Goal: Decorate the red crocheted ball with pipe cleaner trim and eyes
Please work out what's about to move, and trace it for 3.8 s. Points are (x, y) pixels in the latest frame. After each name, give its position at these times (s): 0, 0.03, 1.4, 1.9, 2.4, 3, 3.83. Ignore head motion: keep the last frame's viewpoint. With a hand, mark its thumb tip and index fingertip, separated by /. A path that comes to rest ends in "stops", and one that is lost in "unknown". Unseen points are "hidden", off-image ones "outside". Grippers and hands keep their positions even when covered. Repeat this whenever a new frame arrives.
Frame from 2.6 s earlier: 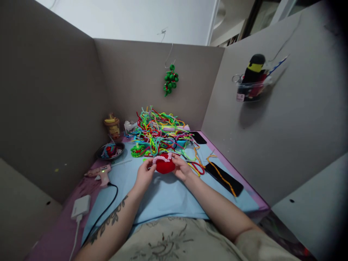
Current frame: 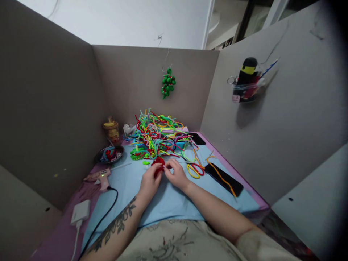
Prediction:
left hand: (161, 172)/(163, 165) (161, 172)/(162, 166) (159, 171)/(159, 172) (159, 171)/(160, 173) (159, 170)/(159, 168) (157, 166)/(156, 161) (151, 165)/(150, 161)

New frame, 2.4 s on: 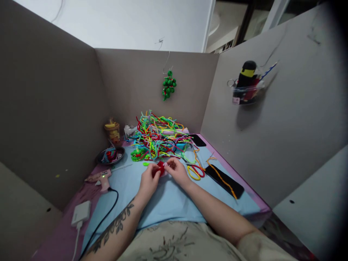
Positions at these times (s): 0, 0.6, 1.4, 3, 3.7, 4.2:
scissors with yellow and red handles: (194, 169) (194, 169) (194, 169) (194, 169) (190, 167) (209, 144)
left hand: (160, 171)/(160, 169) (157, 167)/(157, 163) (151, 166)/(150, 163) (151, 164)/(150, 162) (153, 165)/(149, 166) (159, 169)/(156, 166)
right hand: (165, 166)/(167, 165) (168, 166)/(163, 164) (163, 168)/(163, 165) (164, 167)/(164, 168) (191, 167)/(192, 165) (206, 148)/(209, 145)

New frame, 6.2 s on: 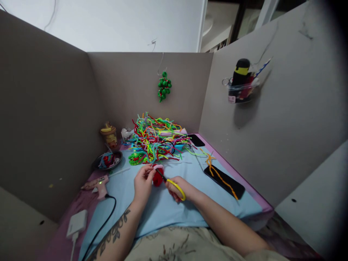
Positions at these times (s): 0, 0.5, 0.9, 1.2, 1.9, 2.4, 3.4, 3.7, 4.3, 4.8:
red crocheted ball with pink trim: (158, 175) (159, 176) (157, 177) (159, 177) (163, 177) (164, 177) (168, 168) (168, 167) (169, 168) (164, 168)
scissors with yellow and red handles: (171, 185) (171, 185) (171, 185) (172, 185) (174, 184) (175, 182) (190, 160) stops
left hand: (154, 170)/(153, 170) (154, 170)/(153, 170) (153, 169)/(152, 168) (154, 169)/(153, 169) (157, 173)/(158, 174) (157, 175)/(160, 175) (160, 175)/(161, 175) (163, 178)/(164, 177) (167, 180)/(168, 178) (164, 176)/(167, 174)
right hand: (162, 183)/(170, 192) (163, 184)/(170, 193) (166, 184)/(168, 191) (169, 179)/(170, 193) (173, 177)/(171, 194) (173, 178)/(176, 192) (188, 167)/(190, 163) (184, 165)/(184, 159) (176, 167)/(174, 165) (168, 136)/(166, 133)

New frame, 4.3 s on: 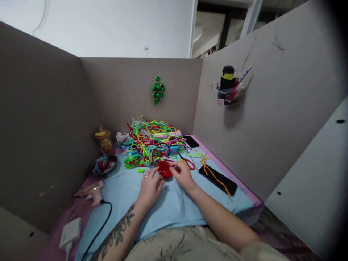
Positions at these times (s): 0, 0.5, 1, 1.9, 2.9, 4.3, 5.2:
red crocheted ball with pink trim: (165, 170) (160, 170) (153, 167) (164, 182) (155, 173) (158, 181) (158, 180)
left hand: (163, 181)/(164, 180) (160, 177)/(164, 176) (147, 174)/(142, 165) (156, 174)/(160, 173) stops
right hand: (172, 168)/(170, 166) (163, 138)/(162, 135) (167, 159)/(161, 159) (164, 169)/(160, 168) (159, 173)/(156, 170) (160, 177)/(158, 173) (160, 174)/(159, 175)

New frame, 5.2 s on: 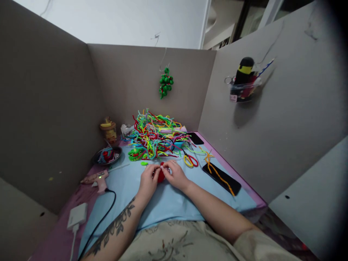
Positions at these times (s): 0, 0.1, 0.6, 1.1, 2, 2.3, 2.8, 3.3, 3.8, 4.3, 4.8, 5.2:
red crocheted ball with pink trim: (161, 174) (161, 174) (162, 172) (163, 172) (163, 170) (164, 171) (164, 171) (159, 168) (160, 166) (158, 169) (162, 172) (164, 171)
left hand: (159, 170)/(162, 168) (159, 170)/(161, 166) (161, 172)/(163, 171) (161, 172)/(164, 167) (162, 173)/(163, 174) (163, 175)/(164, 177) (163, 174)/(164, 174) (157, 166)/(157, 166) (155, 167)/(156, 160) (149, 162)/(157, 164) (153, 163)/(163, 168) (157, 167)/(160, 167)
right hand: (164, 169)/(162, 169) (165, 167)/(163, 167) (165, 168)/(163, 168) (165, 170)/(163, 172) (166, 172)/(165, 172) (168, 174)/(167, 174) (167, 172)/(168, 174) (170, 159)/(167, 154) (165, 166)/(167, 155) (163, 171)/(163, 159) (163, 165)/(161, 161) (166, 162)/(164, 160)

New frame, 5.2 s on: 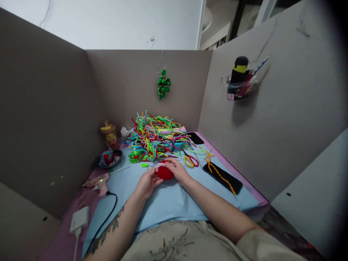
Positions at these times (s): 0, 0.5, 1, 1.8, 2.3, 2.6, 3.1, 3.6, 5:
left hand: (157, 168)/(160, 168) (159, 170)/(162, 166) (159, 167)/(155, 166) (151, 165)/(155, 163) (153, 166)/(156, 166) (158, 167)/(156, 164) (160, 168)/(157, 167) (161, 168)/(157, 167) (155, 169)/(159, 167)

